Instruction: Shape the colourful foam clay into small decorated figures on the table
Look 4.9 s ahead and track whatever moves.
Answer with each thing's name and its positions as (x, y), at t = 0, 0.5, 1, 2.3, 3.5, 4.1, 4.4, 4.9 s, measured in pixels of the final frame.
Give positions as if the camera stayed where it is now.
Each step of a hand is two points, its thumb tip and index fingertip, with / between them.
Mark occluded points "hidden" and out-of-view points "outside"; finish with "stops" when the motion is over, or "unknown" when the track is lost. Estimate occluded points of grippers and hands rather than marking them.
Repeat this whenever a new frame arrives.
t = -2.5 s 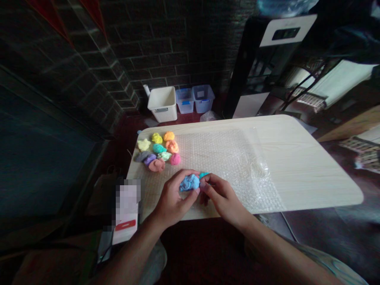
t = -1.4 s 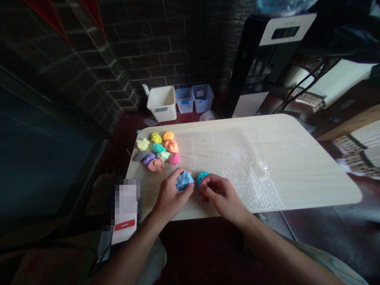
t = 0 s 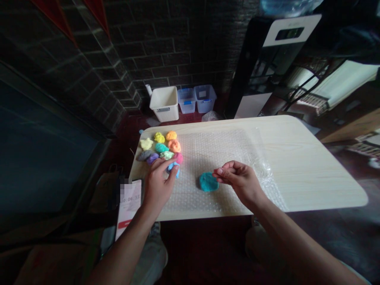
left hand: (176, 166)/(178, 160) (178, 169)/(179, 163) (176, 169)/(177, 163) (191, 180)/(197, 177) (188, 179)/(193, 180) stops
right hand: (218, 170)/(222, 171) (228, 158)/(228, 175) (220, 167)/(217, 171) (207, 187)/(199, 184) (224, 165)/(224, 163) (229, 156)/(233, 172) (224, 163)/(227, 170) (220, 168)/(220, 165)

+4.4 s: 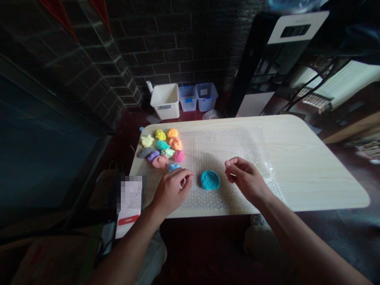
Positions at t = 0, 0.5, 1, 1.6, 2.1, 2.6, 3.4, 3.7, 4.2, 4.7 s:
tiny light blue clay piece: hidden hidden hidden hidden (219, 180) (215, 184) (215, 175) (211, 175) stops
right hand: (227, 162)/(229, 169) (223, 167)/(223, 164) (232, 155)/(237, 174) (224, 163)/(222, 163) (217, 180)/(222, 176) (216, 186)/(209, 183) (216, 177)/(215, 177) (215, 177)/(209, 177) (219, 176)/(214, 174) (215, 178)/(211, 177)

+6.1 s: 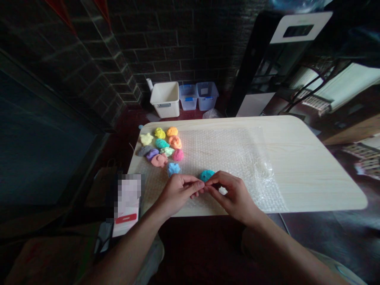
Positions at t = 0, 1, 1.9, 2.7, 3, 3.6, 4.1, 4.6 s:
left hand: (206, 183)/(206, 192) (207, 185)/(206, 193) (191, 176)/(190, 181) (156, 155)/(159, 164) (165, 159)/(169, 162) (167, 162)/(170, 168) stops
right hand: (208, 187)/(205, 189) (208, 191)/(207, 190) (212, 188)/(211, 189) (182, 176)/(178, 176) (180, 172)/(176, 173) (175, 181)/(173, 174) (173, 185)/(173, 181) (176, 185)/(173, 171)

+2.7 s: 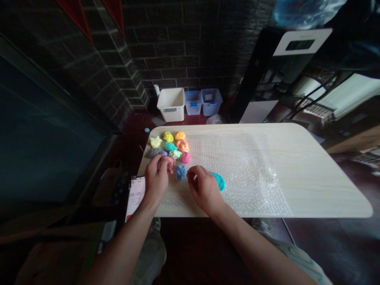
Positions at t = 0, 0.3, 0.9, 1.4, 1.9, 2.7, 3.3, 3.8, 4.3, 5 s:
left hand: (168, 157)/(170, 165) (176, 161)/(179, 164) (177, 164)/(179, 170) (179, 165)/(180, 170) (179, 165)/(180, 171) (209, 179)/(208, 175) (200, 165)/(199, 170) (207, 174)/(205, 178) (210, 176)/(209, 182) (208, 173)/(211, 178)
right hand: (190, 178)/(187, 178) (188, 174)/(184, 175) (183, 182)/(181, 175) (182, 186)/(181, 182) (185, 186)/(181, 173) (228, 169)/(224, 168) (228, 168)/(223, 166) (221, 171)/(217, 168) (220, 171)/(215, 170) (219, 172)/(213, 172)

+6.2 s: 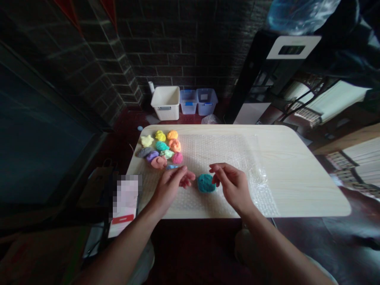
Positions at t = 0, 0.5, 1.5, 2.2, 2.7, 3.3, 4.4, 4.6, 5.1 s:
tiny light blue clay piece: hidden hidden hidden hidden hidden (213, 185) (208, 178) (208, 178) hidden
right hand: (214, 166)/(209, 171) (212, 168)/(215, 170) (223, 158)/(224, 178) (213, 167)/(213, 171) (213, 179)/(211, 176) (213, 185)/(215, 183) (209, 179)/(207, 178) (210, 179)/(208, 178) (215, 178)/(215, 178)

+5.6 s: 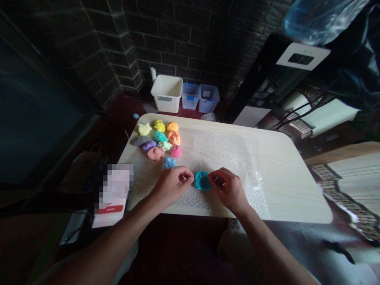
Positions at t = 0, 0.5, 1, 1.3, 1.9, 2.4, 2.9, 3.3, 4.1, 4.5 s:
left hand: (193, 178)/(194, 181) (193, 178)/(195, 181) (194, 181)/(195, 182) (197, 183)/(198, 183) (196, 184)/(199, 178) (197, 183)/(203, 179) (197, 183)/(201, 177) (197, 184)/(202, 181) (196, 184)/(202, 179) (197, 183)/(203, 177)
right hand: (209, 177)/(208, 180) (209, 177)/(207, 180) (217, 175)/(215, 175) (212, 177)/(211, 179) (213, 179)/(208, 177) (211, 179)/(207, 178) (212, 178)/(208, 177) (213, 179)/(209, 177) (213, 184)/(205, 179) (213, 184)/(206, 178)

